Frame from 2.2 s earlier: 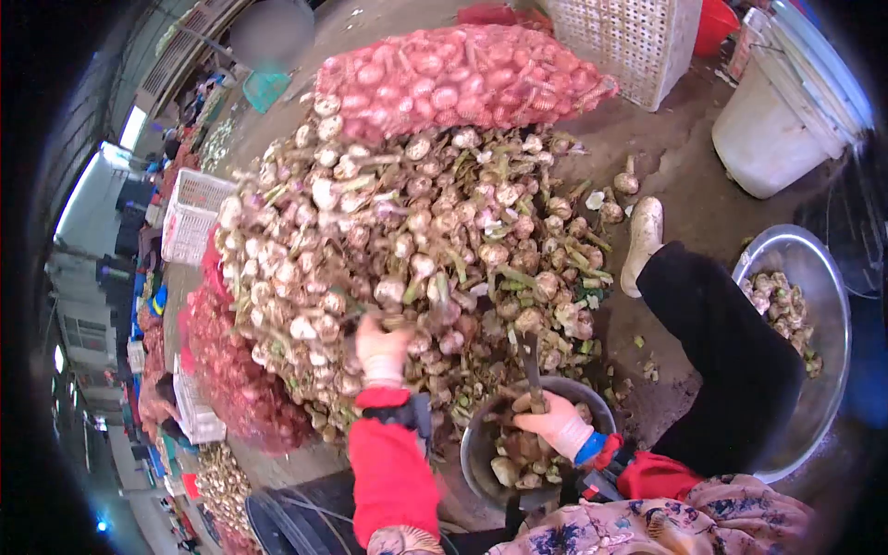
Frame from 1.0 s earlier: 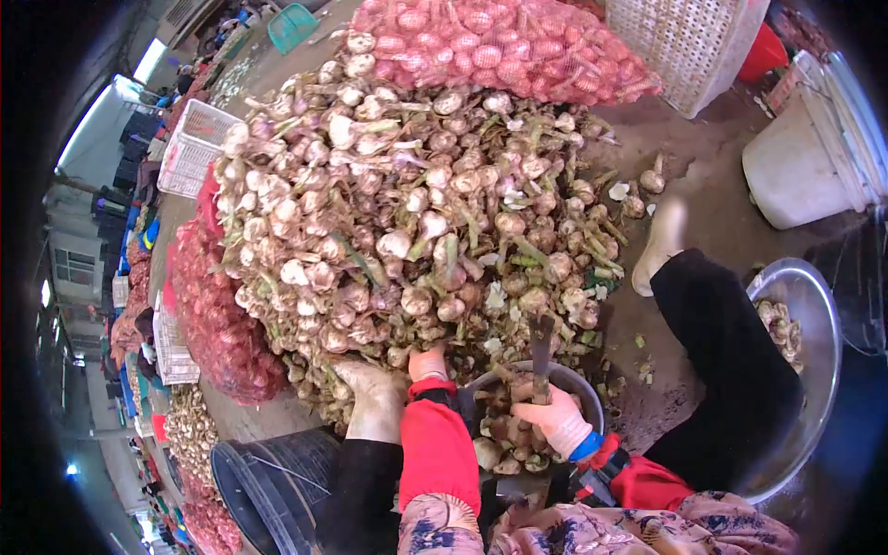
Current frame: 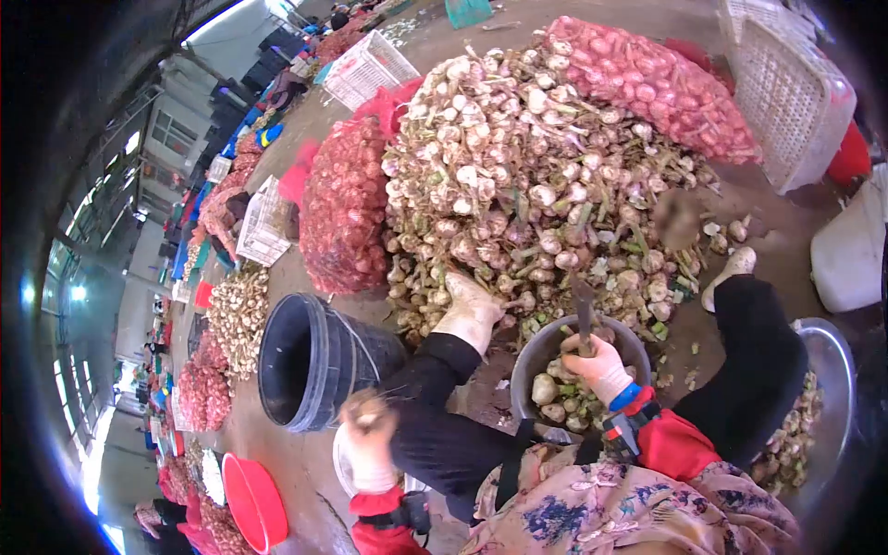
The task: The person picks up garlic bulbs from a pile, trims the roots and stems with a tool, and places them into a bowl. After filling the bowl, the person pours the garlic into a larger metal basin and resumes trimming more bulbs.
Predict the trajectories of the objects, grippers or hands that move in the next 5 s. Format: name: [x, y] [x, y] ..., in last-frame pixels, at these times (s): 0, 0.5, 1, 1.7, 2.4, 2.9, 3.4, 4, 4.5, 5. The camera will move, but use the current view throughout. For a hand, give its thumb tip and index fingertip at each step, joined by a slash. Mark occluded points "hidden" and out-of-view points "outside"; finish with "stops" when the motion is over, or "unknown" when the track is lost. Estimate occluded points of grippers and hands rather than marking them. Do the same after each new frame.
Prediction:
metal trimming tool with wooden handle: [584, 326] [593, 311] [578, 319] [598, 312] [565, 370] [578, 380] [630, 319] [595, 337] [635, 308] [603, 315]
garlic bulb: [368, 413] [346, 431] hidden hidden hidden hidden hidden hidden hidden hidden
garlic bulb: hidden hidden hidden [510, 325] [546, 342] [575, 353] [556, 364] [571, 334] hidden hidden
garlic bulb: hidden hidden hidden hidden hidden hidden hidden hidden [547, 247] [556, 294]
left hand: [385, 418]/[365, 396] [359, 430]/[342, 421] [382, 421]/[354, 397] [518, 328]/[503, 322] [557, 382]/[552, 343] [592, 373]/[586, 345] [576, 385]/[568, 344] [569, 342]/[578, 325] [554, 261]/[539, 240] [550, 312]/[560, 283]
right hand: [564, 359]/[567, 347] [571, 349]/[574, 337] [557, 353]/[561, 343] [573, 338]/[574, 333] [591, 379]/[583, 361] [602, 382]/[597, 370] [637, 334]/[639, 323] [604, 359]/[604, 342] [612, 331]/[615, 325] [606, 335]/[611, 322]

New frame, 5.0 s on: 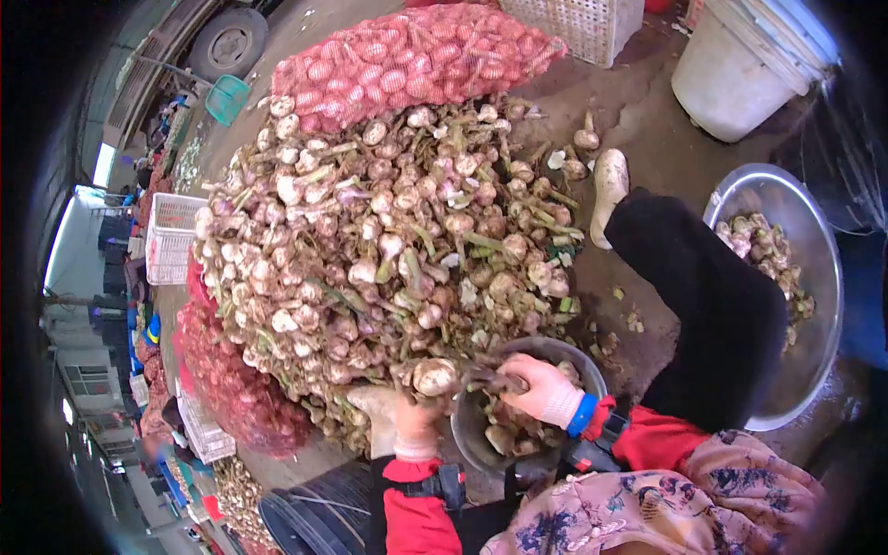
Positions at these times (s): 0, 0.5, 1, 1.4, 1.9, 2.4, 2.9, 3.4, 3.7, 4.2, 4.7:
metal trimming tool with wooden handle: [488, 379] [501, 454] [515, 406] [504, 392] [526, 332] [508, 365] [486, 466] [529, 337] [494, 444] [512, 363] [525, 332]
garlic bulb: [434, 376] [478, 454] [425, 459] [445, 449] hidden hidden hidden hidden hidden hidden hidden
garlic bulb: hidden hidden hidden hidden [417, 311] [419, 374] [462, 460] [468, 491] [417, 461] [493, 433] hidden
left hand: [442, 394]/[429, 366] [514, 466]/[469, 437] [459, 462]/[431, 441] [441, 462]/[449, 438] [434, 337]/[430, 307] [431, 375]/[416, 360] [493, 465]/[458, 444] [502, 492]/[448, 469] [431, 472]/[425, 444] [489, 435]/[470, 415] [440, 293]/[424, 271]
right hand: [504, 396]/[502, 378] [527, 439]/[514, 431] [529, 409]/[523, 400] [527, 412]/[517, 398] [513, 371]/[511, 359] [506, 391]/[503, 377] [522, 453]/[508, 445] [544, 362]/[540, 354] [512, 439]/[502, 428] [523, 380]/[521, 361] [510, 371]/[512, 362]

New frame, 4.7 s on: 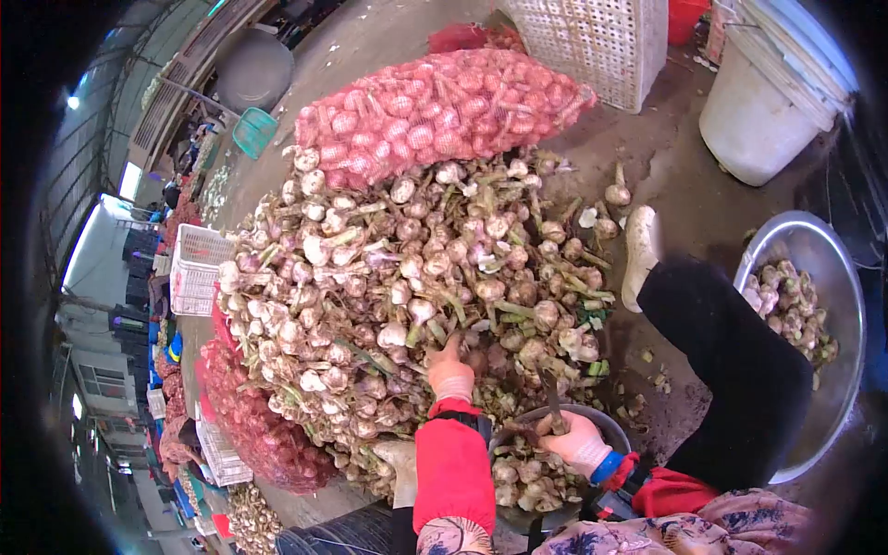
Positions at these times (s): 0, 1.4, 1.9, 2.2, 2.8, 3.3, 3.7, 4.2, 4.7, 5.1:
metal trimming tool with wooden handle: [554, 405] [530, 470] [519, 521] [542, 440] [556, 419] [519, 474] [522, 522] [535, 500] [543, 431] [552, 410]
garlic bulb: [447, 344] [511, 549] [461, 529] [469, 541] hidden hidden hidden hidden hidden hidden
garlic bulb: hidden hidden hidden hidden [473, 358] [468, 478] [500, 522] [459, 553] [499, 533] [589, 488]
left hand: [470, 360]/[454, 337] [539, 553]/[485, 534] [475, 550]/[470, 516] [484, 546]/[474, 516] [494, 360]/[459, 362] [493, 493]/[468, 463] [503, 525]/[490, 507] outside/[458, 530] [505, 549]/[502, 519] [447, 416]/[429, 406]
right hand: [538, 443]/[540, 434] [557, 490]/[550, 473] [540, 513]/[530, 505] [561, 464]/[555, 446] [535, 444]/[538, 432] [535, 484]/[526, 471] [552, 511]/[539, 498] [547, 498]/[540, 489] [552, 451]/[550, 440] [539, 445]/[539, 436]

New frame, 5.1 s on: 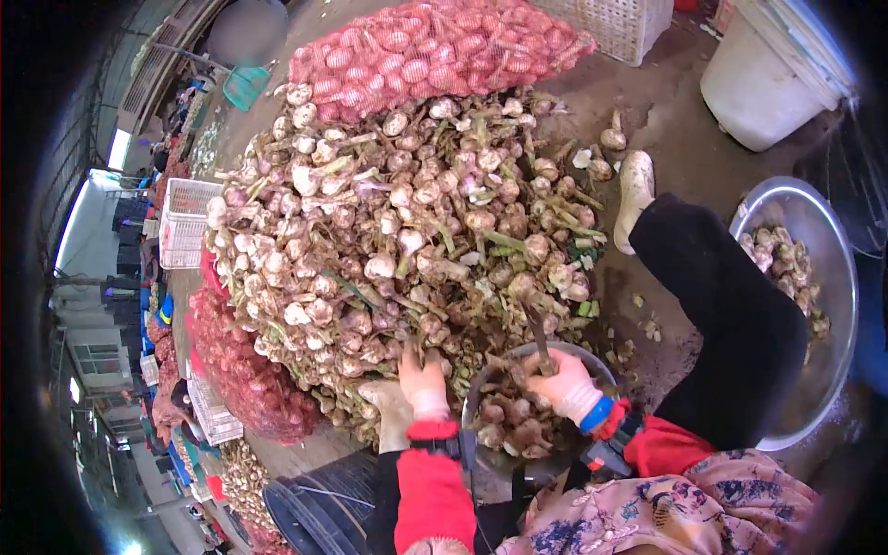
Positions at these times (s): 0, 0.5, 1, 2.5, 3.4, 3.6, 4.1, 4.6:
metal trimming tool with wooden handle: [541, 344] [505, 381] [522, 385] [825, 253] [837, 262] [839, 270] [824, 255] [604, 342]
garlic bulb: [579, 424] [686, 346] hidden [680, 338] hidden hidden hidden hidden
garlic bulb: [419, 352] [445, 371] [494, 478] hidden hidden hidden hidden hidden
left hand: [432, 348]/[414, 339] [459, 373]/[431, 354] [527, 477]/[485, 455] [687, 360]/[698, 354] [555, 442]/[541, 407] [610, 413]/[617, 381] [633, 382]/[636, 364] [483, 436]/[467, 432]
right hand: [527, 380]/[527, 371] [515, 397]/[510, 384] [554, 414]/[547, 399] [822, 244]/[832, 255] [802, 310]/[800, 286] [803, 302]/[799, 276] [779, 281]/[771, 257] [601, 360]/[603, 345]

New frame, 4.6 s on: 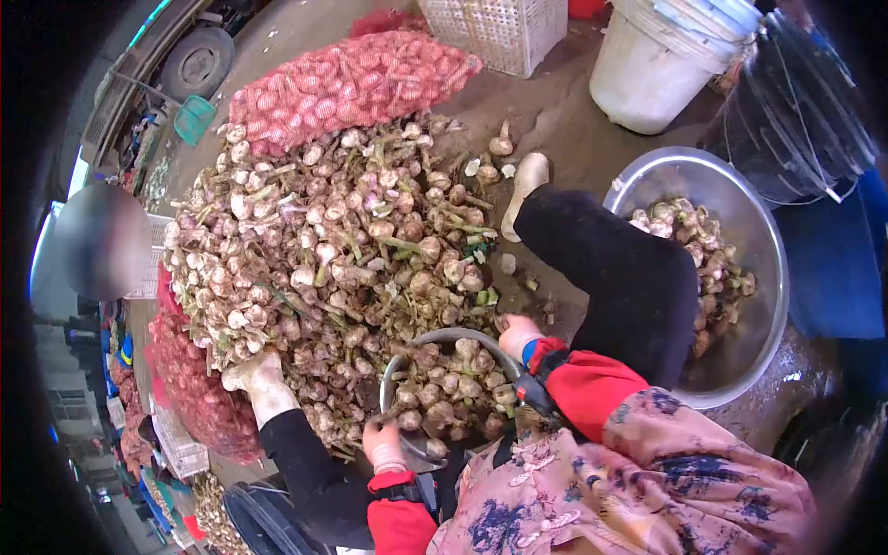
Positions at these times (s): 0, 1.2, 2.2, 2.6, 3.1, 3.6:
metal trimming tool with wooden handle: [499, 323] hidden [828, 291] [858, 227] [487, 322] [470, 343]
small metal bowl: [452, 395] hidden [784, 217] [818, 108] [426, 374] [405, 408]

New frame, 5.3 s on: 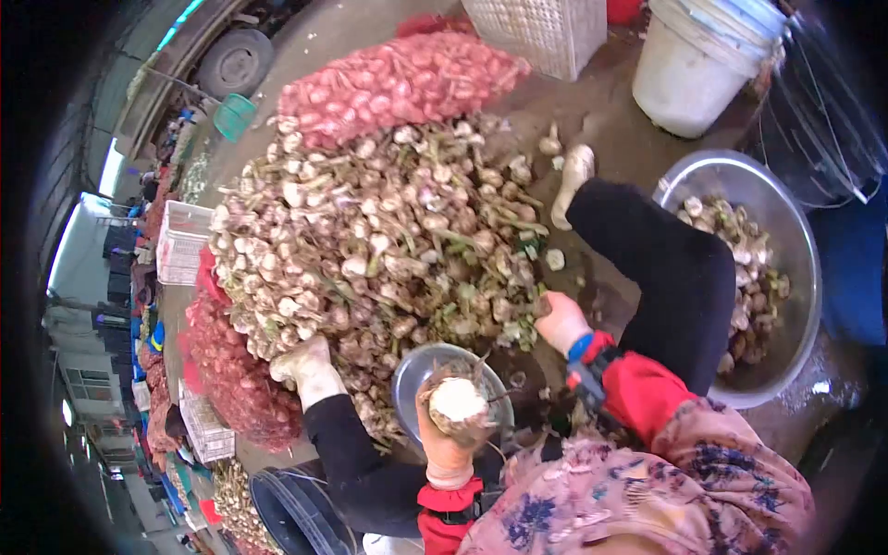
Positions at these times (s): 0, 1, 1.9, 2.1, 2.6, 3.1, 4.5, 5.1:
metal trimming tool with wooden handle: [538, 298] [535, 292] [517, 308] [485, 386] [528, 339] [492, 357] [571, 259] [486, 377]
garlic bulb: [457, 402] [455, 366] hidden hidden hidden hidden hidden hidden
garlic bulb: hidden hidden [472, 348] [461, 374] [468, 411] [435, 380] hidden hidden
garlic bulb: hidden hidden hidden hidden hidden hidden [502, 311] [455, 369]
left hand: [475, 415]/[447, 385] [472, 365]/[444, 350] [495, 359]/[466, 329] [490, 388]/[455, 358] [494, 411]/[450, 384] [436, 392]/[433, 360] [519, 311]/[493, 313] [476, 393]/[443, 355]
right hand: [540, 320]/[538, 311] [517, 325]/[520, 316] [502, 344]/[495, 331] [514, 377]/[501, 368] [540, 358]/[534, 348] [520, 371]/[509, 365] [535, 277]/[537, 266] [513, 370]/[501, 359]

